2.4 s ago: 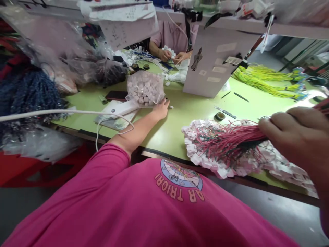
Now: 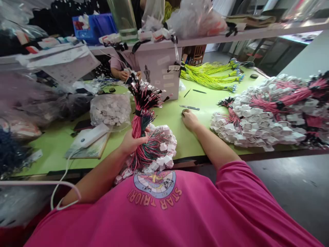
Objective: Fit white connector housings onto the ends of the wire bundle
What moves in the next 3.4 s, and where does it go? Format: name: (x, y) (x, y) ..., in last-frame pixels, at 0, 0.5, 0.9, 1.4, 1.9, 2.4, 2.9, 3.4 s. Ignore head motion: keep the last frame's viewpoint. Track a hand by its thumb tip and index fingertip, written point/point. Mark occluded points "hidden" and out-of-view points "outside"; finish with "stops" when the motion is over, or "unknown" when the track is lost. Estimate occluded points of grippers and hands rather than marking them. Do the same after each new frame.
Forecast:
red and black wire bundle with white connectors: (141, 130) (142, 129) (143, 129) (146, 130) (146, 129) (146, 130) (145, 129) (148, 128)
black tape roll: (184, 113) (167, 121) (155, 139) (156, 143) (156, 143) (156, 144) (157, 142) (163, 136)
left hand: (149, 138)/(147, 134) (150, 137)/(152, 126) (152, 139)/(151, 131) (154, 142)/(155, 134) (153, 142)/(154, 134) (154, 141)/(155, 136) (155, 141)/(155, 135) (157, 138)/(155, 132)
right hand: (184, 117)/(183, 115) (173, 119)/(170, 122) (159, 145)/(156, 143) (160, 139)/(156, 138) (161, 144)/(158, 139) (162, 145)/(158, 140) (160, 145)/(161, 141) (162, 142)/(165, 140)

